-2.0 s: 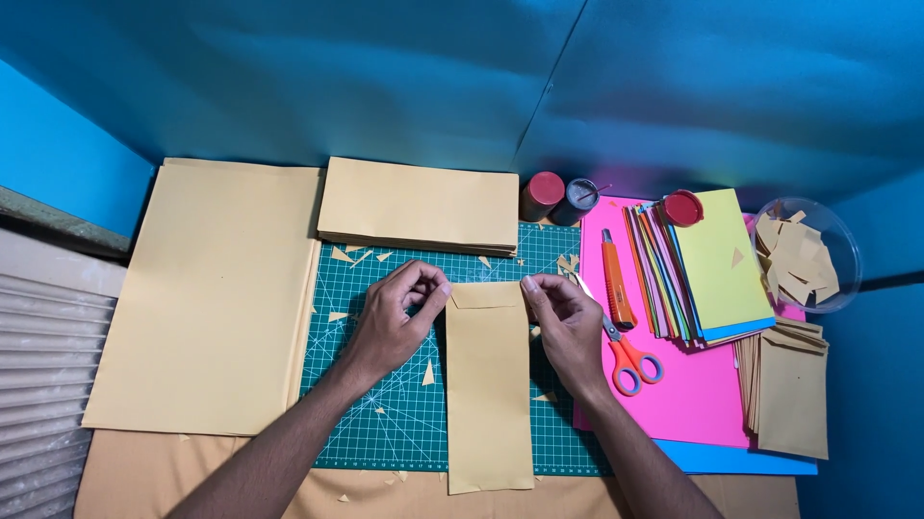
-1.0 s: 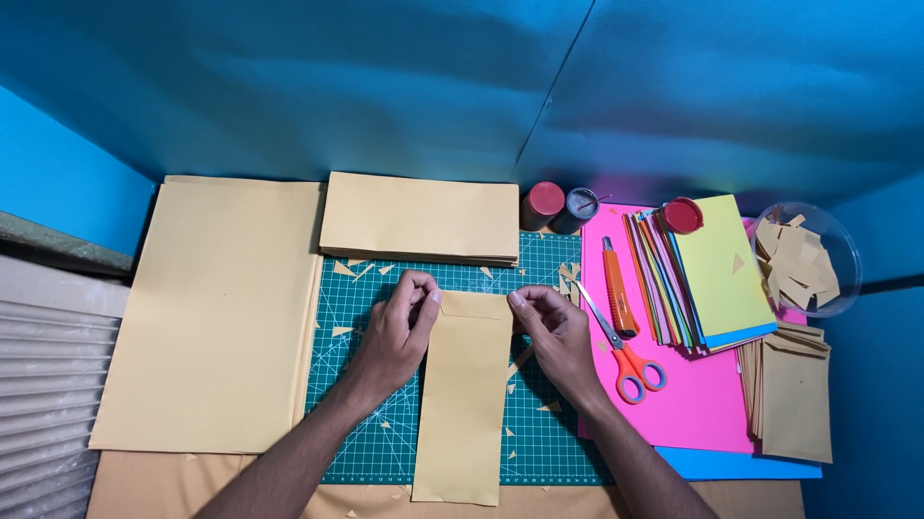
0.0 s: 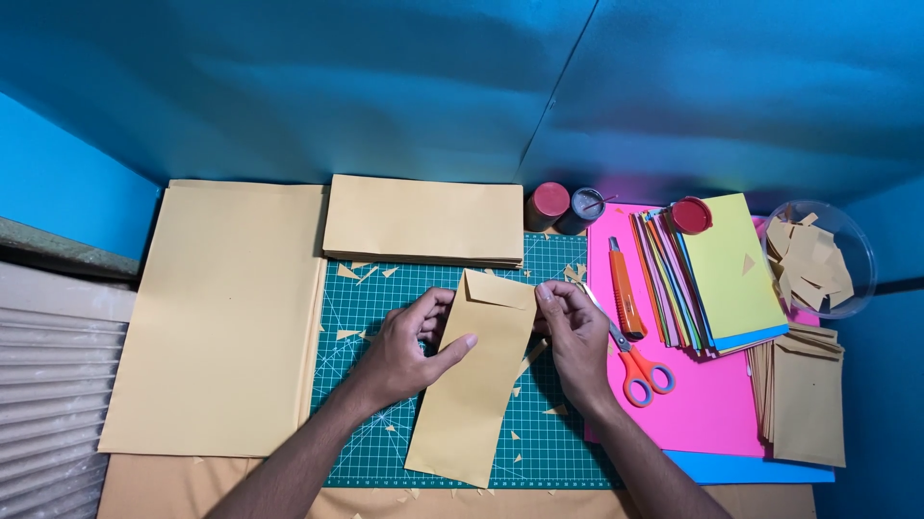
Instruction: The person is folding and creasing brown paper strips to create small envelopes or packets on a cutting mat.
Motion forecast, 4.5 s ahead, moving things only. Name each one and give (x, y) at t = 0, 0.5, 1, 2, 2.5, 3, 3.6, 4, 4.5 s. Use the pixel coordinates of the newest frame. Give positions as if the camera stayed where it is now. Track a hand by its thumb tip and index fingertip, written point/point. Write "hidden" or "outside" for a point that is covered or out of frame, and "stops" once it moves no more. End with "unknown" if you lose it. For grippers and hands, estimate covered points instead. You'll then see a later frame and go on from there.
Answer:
long brown paper envelope: (472, 376) (522, 353) (506, 351) (476, 273) (449, 258) (424, 217) stops
left hand: (468, 339)/(466, 308) (500, 385)/(502, 370) (426, 312)/(429, 258) (376, 255)/(357, 232) (373, 255)/(365, 226) (362, 225)/(346, 194) (392, 257)/(379, 210) (376, 245)/(372, 200) (317, 302)/(279, 270)
right hand: (548, 292)/(534, 290) (630, 309)/(544, 278) (597, 354)/(577, 290) (568, 276)/(562, 270) (548, 282)/(546, 267) (513, 231)/(519, 223) (472, 259)/(469, 226) (465, 255)/(468, 219) (476, 340)/(473, 302)

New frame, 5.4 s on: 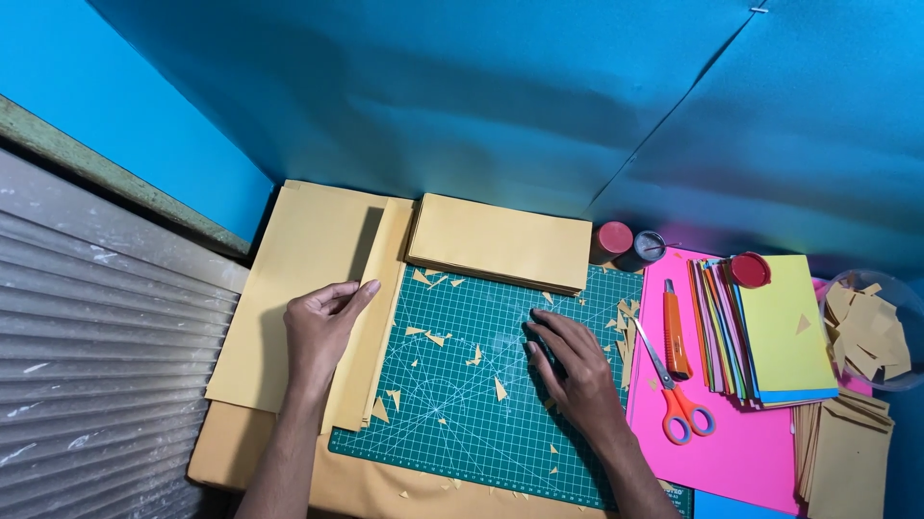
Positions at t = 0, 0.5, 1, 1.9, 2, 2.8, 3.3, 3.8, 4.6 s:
brown paper sheet: (305, 298) (312, 296) (422, 364) (508, 354) (507, 346) (498, 389) (494, 401) (486, 396) (488, 396)
left hand: (375, 290)/(364, 284) (358, 319)/(354, 295) (474, 403)/(488, 398) (453, 309)/(450, 304) (458, 317)/(435, 322) (449, 369)/(432, 347) (449, 380)/(429, 350) (440, 368)/(443, 351) (437, 367)/(439, 357)
right hand: (531, 354)/(531, 324) (535, 354)/(536, 324) (495, 387)/(480, 362) (579, 363)/(578, 344) (584, 359)/(579, 337) (564, 386)/(572, 403) (552, 371)/(568, 348) (526, 360)/(534, 312) (524, 364)/(535, 311)

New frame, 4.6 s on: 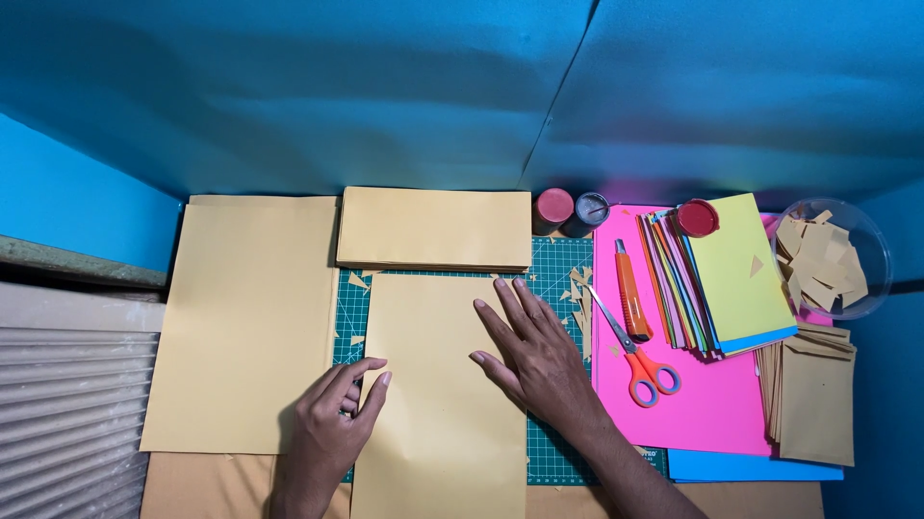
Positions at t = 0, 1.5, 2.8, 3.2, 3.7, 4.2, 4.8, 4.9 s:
brown paper sheet: (443, 396) (443, 396) (444, 397) (442, 398) (443, 399) (455, 400) (475, 398) (476, 397)
left hand: (383, 377)/(384, 366) (378, 378)/(387, 353) (388, 398)/(382, 352) (384, 396)/(377, 348) (387, 396)/(380, 357) (410, 399)/(409, 350) (473, 400)/(481, 338) (478, 403)/(484, 332)
right hand: (475, 357)/(478, 300) (469, 374)/(476, 301) (468, 376)/(475, 302) (468, 376)/(475, 303) (468, 377)/(480, 302) (486, 356)/(480, 305) (510, 341)/(502, 313) (517, 343)/(502, 308)

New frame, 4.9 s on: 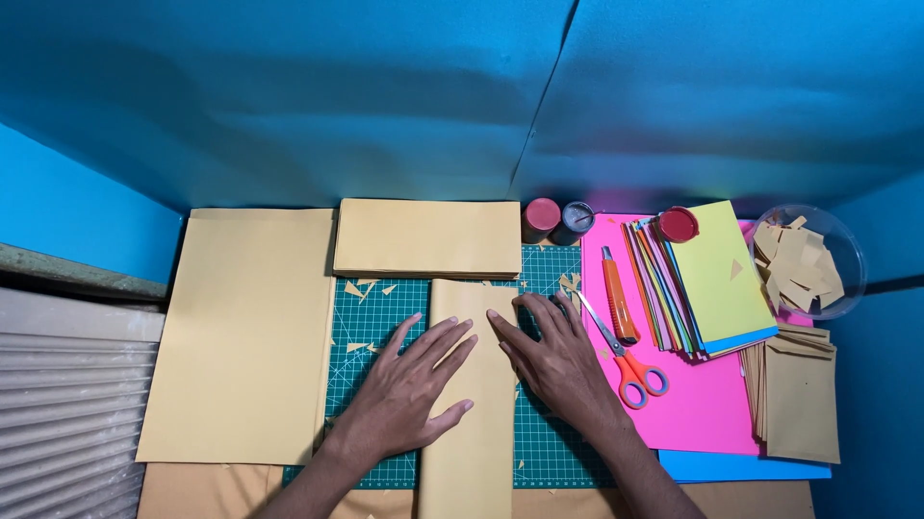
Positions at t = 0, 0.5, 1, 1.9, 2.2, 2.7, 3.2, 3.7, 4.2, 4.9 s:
left hand: (471, 405)/(476, 335) (475, 402)/(482, 331) (483, 396)/(493, 318) (493, 392)/(499, 310) (500, 388)/(504, 309) (505, 387)/(509, 306) (506, 385)/(511, 304) (506, 387)/(507, 305) (507, 386)/(510, 304) (507, 389)/(509, 315)
right hand: (509, 346)/(493, 312) (507, 345)/(503, 303) (506, 347)/(505, 303) (515, 341)/(512, 305) (514, 341)/(512, 305) (514, 340)/(512, 306) (514, 341)/(513, 305) stops

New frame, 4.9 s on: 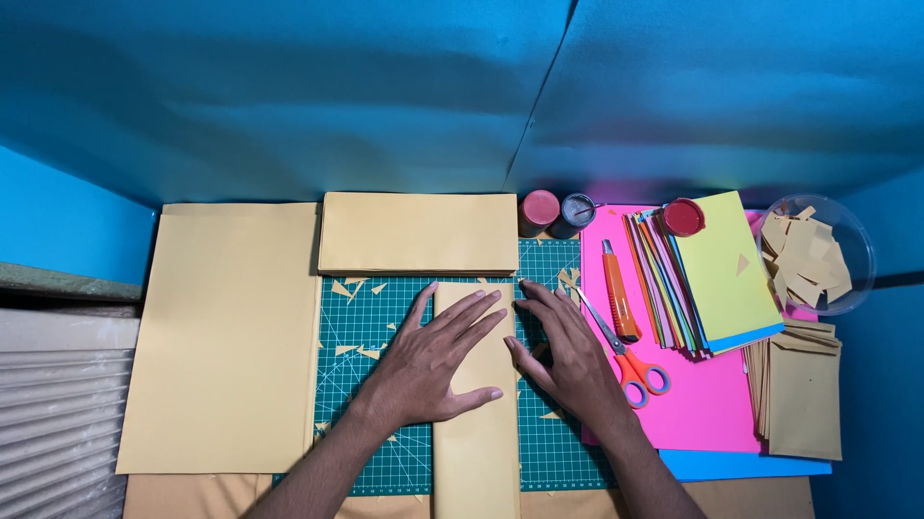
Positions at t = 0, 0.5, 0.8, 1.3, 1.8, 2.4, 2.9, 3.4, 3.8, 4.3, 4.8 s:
left hand: (504, 396)/(506, 316) (504, 395)/(506, 317) (502, 394)/(504, 317) (503, 397)/(503, 317) (500, 397)/(502, 322) (496, 386)/(499, 321) (494, 385)/(499, 320) (458, 343)/(469, 308) (450, 344)/(455, 304) (444, 346)/(447, 309) (439, 331)/(446, 300)
right hand: (506, 341)/(515, 301) (507, 346)/(504, 300) (508, 348)/(503, 300) (509, 344)/(505, 296) (508, 339)/(497, 299) (497, 340)/(500, 292) (494, 341)/(491, 296) stops

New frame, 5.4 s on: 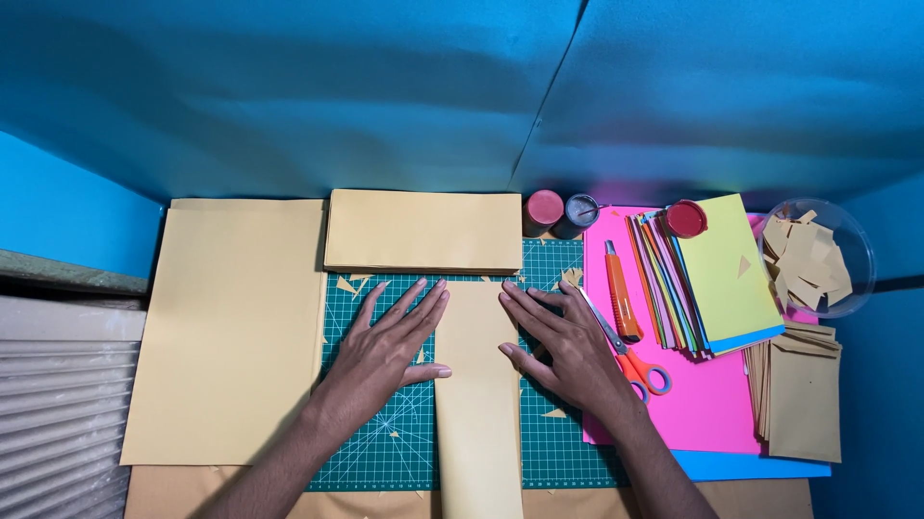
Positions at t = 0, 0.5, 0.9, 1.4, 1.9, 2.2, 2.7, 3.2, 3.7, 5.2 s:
left hand: (454, 373)/(449, 301) (456, 432)/(447, 319) (436, 347)/(443, 307) (438, 354)/(444, 315) (451, 420)/(442, 334) (457, 461)/(445, 364) (459, 480)/(449, 380) (458, 506)/(446, 378) (454, 349)/(446, 303) (450, 320)/(432, 289)
right hand: (499, 344)/(498, 294) (504, 351)/(503, 292) (503, 350)/(502, 292) (503, 350)/(502, 292) (503, 352)/(499, 293) (504, 351)/(500, 294) (505, 350)/(503, 294) (505, 350)/(504, 293) (500, 347)/(497, 297) (552, 296)/(545, 276)

